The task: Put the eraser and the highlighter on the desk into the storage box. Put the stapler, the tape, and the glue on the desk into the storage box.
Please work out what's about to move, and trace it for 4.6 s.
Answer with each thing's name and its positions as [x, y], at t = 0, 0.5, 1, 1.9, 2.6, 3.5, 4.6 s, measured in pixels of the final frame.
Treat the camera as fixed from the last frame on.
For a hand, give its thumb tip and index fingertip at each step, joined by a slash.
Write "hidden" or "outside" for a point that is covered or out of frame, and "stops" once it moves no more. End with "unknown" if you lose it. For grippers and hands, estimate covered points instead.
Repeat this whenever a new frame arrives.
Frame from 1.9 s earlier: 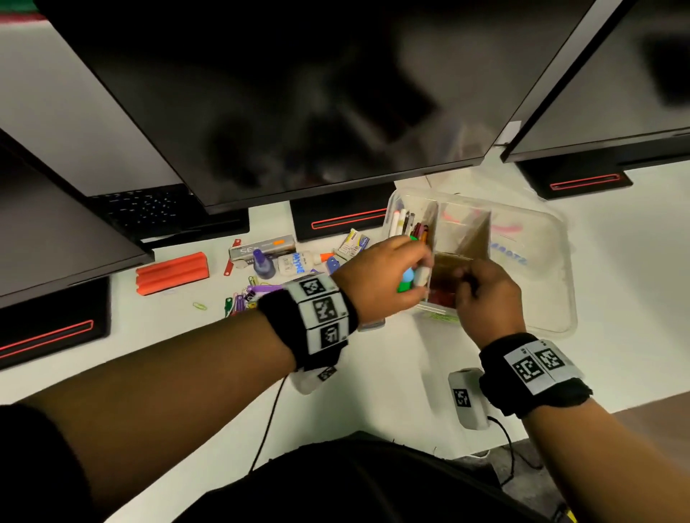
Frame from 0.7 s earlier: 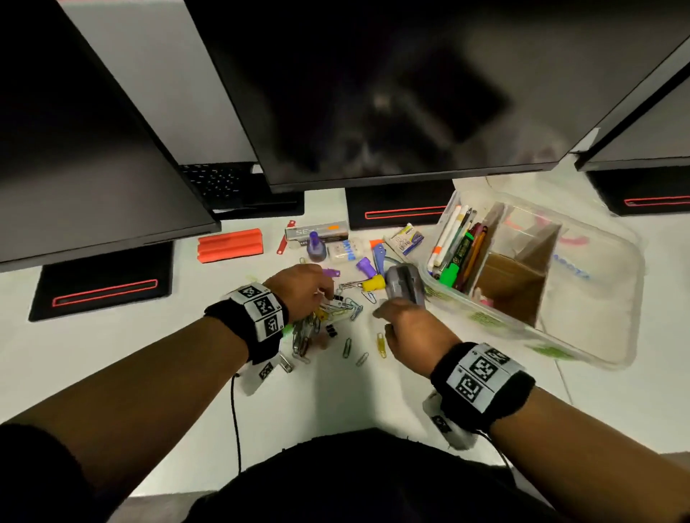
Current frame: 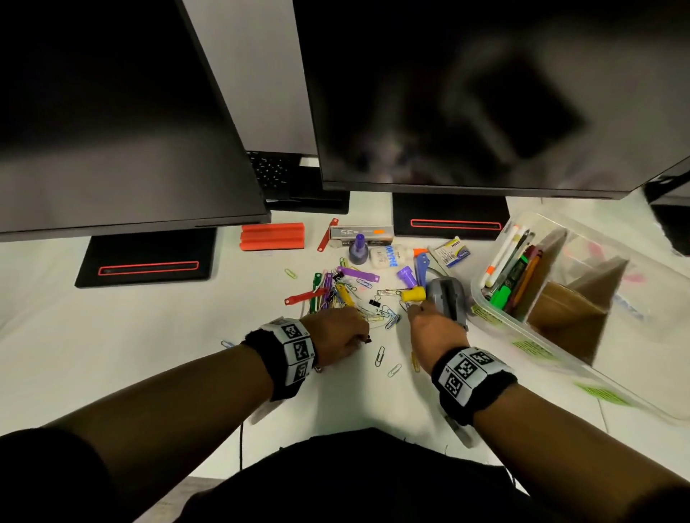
green mini highlighter: [317, 327] [317, 327] [317, 327] [312, 313] [409, 288] [549, 314] [543, 326]
purple mini highlighter: [408, 277] hidden hidden hidden [558, 273] hidden hidden
left hand: [360, 342]/[364, 335] [316, 308]/[330, 309] [243, 304]/[254, 308] [311, 320]/[317, 299] [418, 297]/[427, 281] [553, 319]/[576, 295] [333, 274]/[339, 272]
right hand: [426, 335]/[416, 311] [411, 295]/[405, 273] [393, 289]/[404, 281] [404, 288]/[409, 275] [553, 275]/[552, 255] [600, 338]/[595, 323] [436, 338]/[423, 307]

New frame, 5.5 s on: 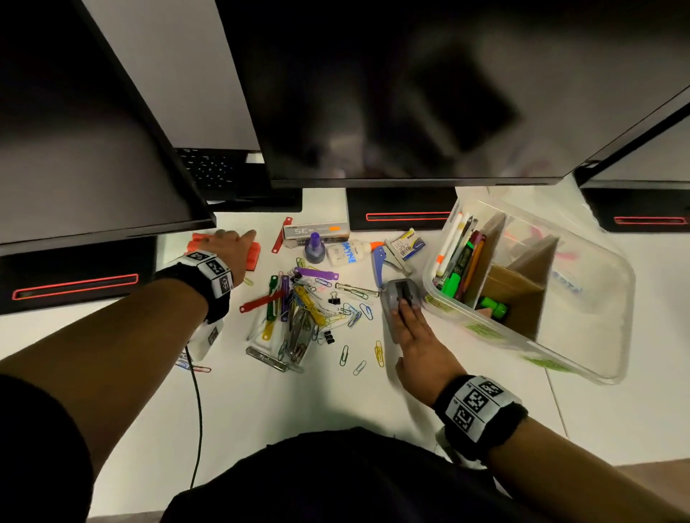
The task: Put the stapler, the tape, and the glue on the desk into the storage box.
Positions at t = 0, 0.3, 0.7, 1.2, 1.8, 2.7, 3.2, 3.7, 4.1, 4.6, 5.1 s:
gray tape dispenser: [401, 305] [405, 316] [396, 315] [395, 317] [605, 290] [532, 325] [550, 320] stops
orange ridged block: [226, 251] [241, 279] [345, 269] [381, 251] [451, 298] [439, 291] [494, 260] [599, 239] [553, 274] [558, 270] [558, 270]
long silver and black carton: [317, 233] [317, 233] [317, 233] [317, 233] [317, 233] [317, 233] [317, 233] [317, 233] [317, 233] [317, 233] [298, 230]
left hand: [238, 268]/[250, 233] [261, 290]/[259, 270] [344, 294]/[348, 260] [378, 274]/[392, 232] [434, 313]/[453, 295] [427, 311]/[454, 278] [481, 299]/[493, 220] [447, 300]/[447, 227] [446, 302]/[445, 230] [417, 243]/[419, 216] [341, 244]/[349, 223]
right hand: [399, 354]/[396, 303] [400, 343]/[407, 309] [396, 328]/[406, 289] [383, 336]/[394, 295] [589, 277]/[620, 251] [535, 309]/[538, 315] [521, 259]/[526, 263] [640, 222]/[640, 216] [579, 256]/[578, 255] [553, 242]/[563, 232] [426, 312]/[434, 303]

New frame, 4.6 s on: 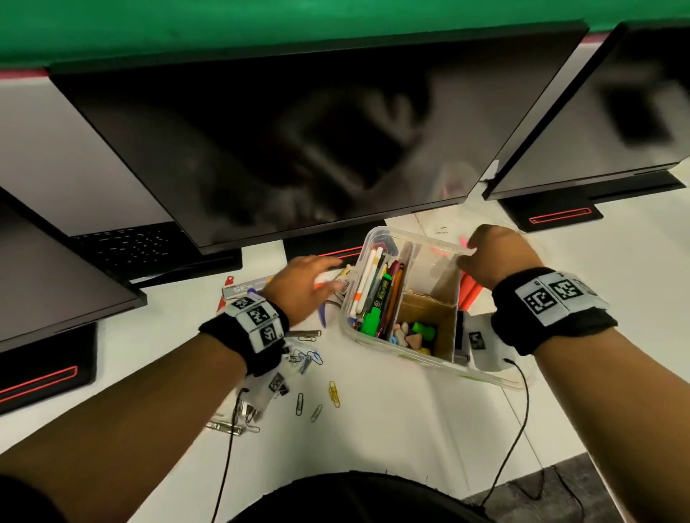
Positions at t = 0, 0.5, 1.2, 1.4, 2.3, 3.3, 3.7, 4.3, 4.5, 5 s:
long silver and black carton: [244, 288] [235, 289] [353, 251] [390, 271] [497, 294] [492, 300] stops
small purple bottle: hidden hidden hidden hidden hidden hidden [252, 307] [250, 307] [250, 307] [249, 294]
white glue bottle with orange cap: [292, 299] [292, 299] [292, 299] [292, 299] [292, 299] [292, 299] [292, 299] [292, 299] [279, 308] [293, 308]
left hand: [341, 282]/[341, 256] [281, 293]/[287, 271] [354, 257]/[364, 219] [392, 277]/[409, 237] [380, 336]/[379, 272] [275, 288]/[283, 268] [247, 305]/[260, 294] [245, 303]/[257, 291] [244, 308]/[256, 290] [245, 284]/[251, 275]
right hand: [460, 257]/[469, 247] [359, 346]/[370, 335] [382, 304]/[385, 288] [414, 288]/[407, 262] [509, 276]/[513, 268] [353, 284]/[365, 272] [291, 310]/[298, 292] [289, 306]/[296, 285] [292, 308]/[297, 296] [305, 283]/[303, 277]

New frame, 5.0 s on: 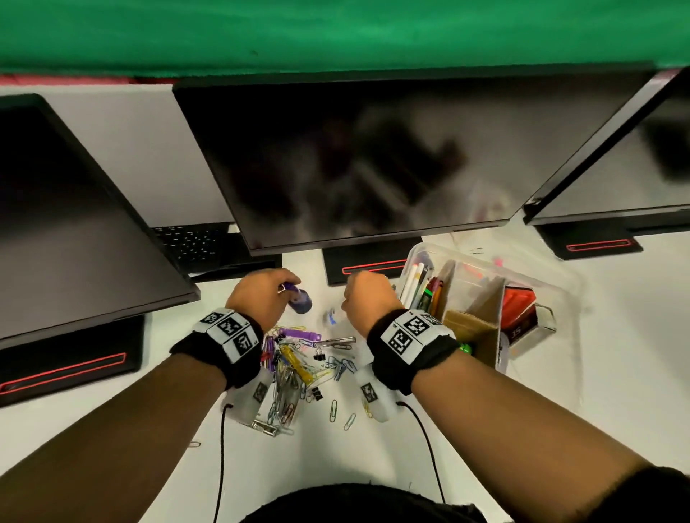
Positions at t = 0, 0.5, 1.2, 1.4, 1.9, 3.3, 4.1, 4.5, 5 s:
small purple bottle: [298, 298] [422, 305] [470, 349] [479, 346] [521, 345] [526, 386] stops
white glue bottle with orange cap: [336, 315] [494, 303] [529, 361] hidden hidden [526, 360] stops
blue stapler: [366, 322] [366, 322] hidden hidden hidden hidden [341, 347] [352, 363] [362, 376]
small blue and yellow staple box: [381, 293] [381, 293] [381, 293] [381, 293] [381, 293] [381, 293] [381, 293] [385, 285] [345, 309]
left hand: [293, 288]/[298, 280] [418, 296]/[431, 284] [471, 339]/[487, 328] [483, 337]/[498, 308] [432, 330]/[441, 284] [280, 347]/[286, 335] [350, 290]/[364, 281] [378, 304]/[388, 295] [338, 317]/[340, 302]
right hand: [351, 292]/[348, 286] [518, 286]/[513, 284] [549, 344]/[548, 341] [500, 361]/[493, 344] [530, 352]/[528, 350] [339, 342]/[345, 319] [347, 348]/[340, 319] [363, 382]/[352, 345] [366, 381]/[355, 345]

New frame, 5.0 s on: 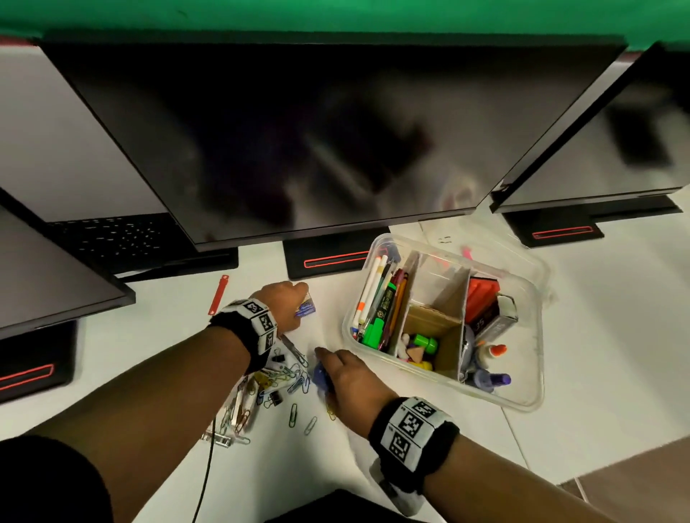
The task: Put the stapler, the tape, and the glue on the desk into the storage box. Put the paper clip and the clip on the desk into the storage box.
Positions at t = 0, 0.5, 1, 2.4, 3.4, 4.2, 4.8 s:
blue stapler: [321, 377] [385, 406] [482, 326] [469, 351] stops
small blue and yellow staple box: [305, 305] [346, 269] [390, 300] [468, 277] hidden [475, 306] [475, 306]
red paper fastener strip: hidden hidden hidden [197, 372] [197, 372] [197, 372] [217, 362]
left hand: [297, 314]/[300, 297] [348, 283]/[355, 242] [391, 311]/[401, 271] [388, 322]/[373, 265] [374, 317]/[366, 270] [182, 380]/[191, 354] [205, 373]/[204, 358]
right hand: [325, 382]/[314, 344] [377, 408]/[359, 351] [481, 313]/[477, 299] [475, 277]/[481, 276] [480, 306]/[485, 297] [318, 412]/[320, 377] [296, 341]/[300, 325]

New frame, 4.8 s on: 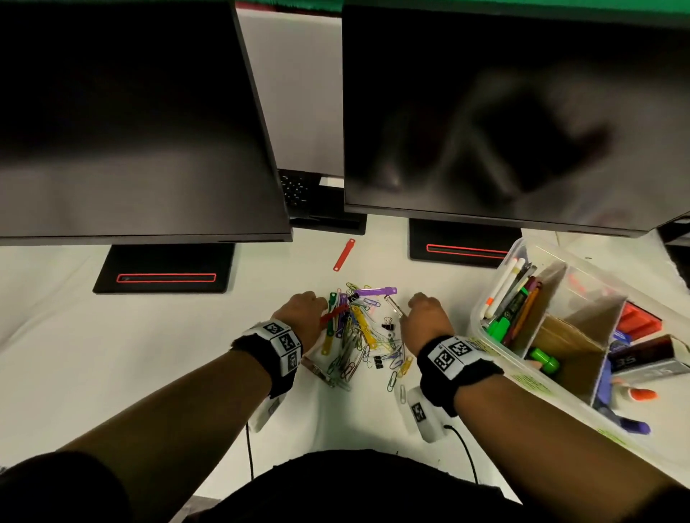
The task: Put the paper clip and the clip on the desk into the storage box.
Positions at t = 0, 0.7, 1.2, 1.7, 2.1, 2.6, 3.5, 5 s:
red paper fastener strip: [344, 256] [344, 256] [345, 252] [358, 259] [345, 292] [324, 298] [334, 299] [355, 277]
green paper fastener strip: [331, 305] [336, 280] [340, 262] [350, 255] [336, 286] hidden hidden hidden
purple paper fastener strip: [376, 291] [380, 282] [380, 283] [382, 296] [363, 291] [355, 298] [381, 304] [413, 321]
left hand: [325, 318]/[323, 306] [338, 315]/[338, 299] [330, 266]/[336, 257] [342, 264]/[341, 252] [326, 291]/[327, 286] [317, 310]/[314, 308] [335, 318]/[322, 309] [347, 295]/[351, 298]
right hand: [409, 316]/[413, 303] [399, 294]/[395, 293] [392, 294]/[395, 283] [390, 303]/[390, 300] [363, 295]/[365, 289] [348, 301]/[364, 298] [389, 289]/[390, 301] [398, 332]/[406, 329]

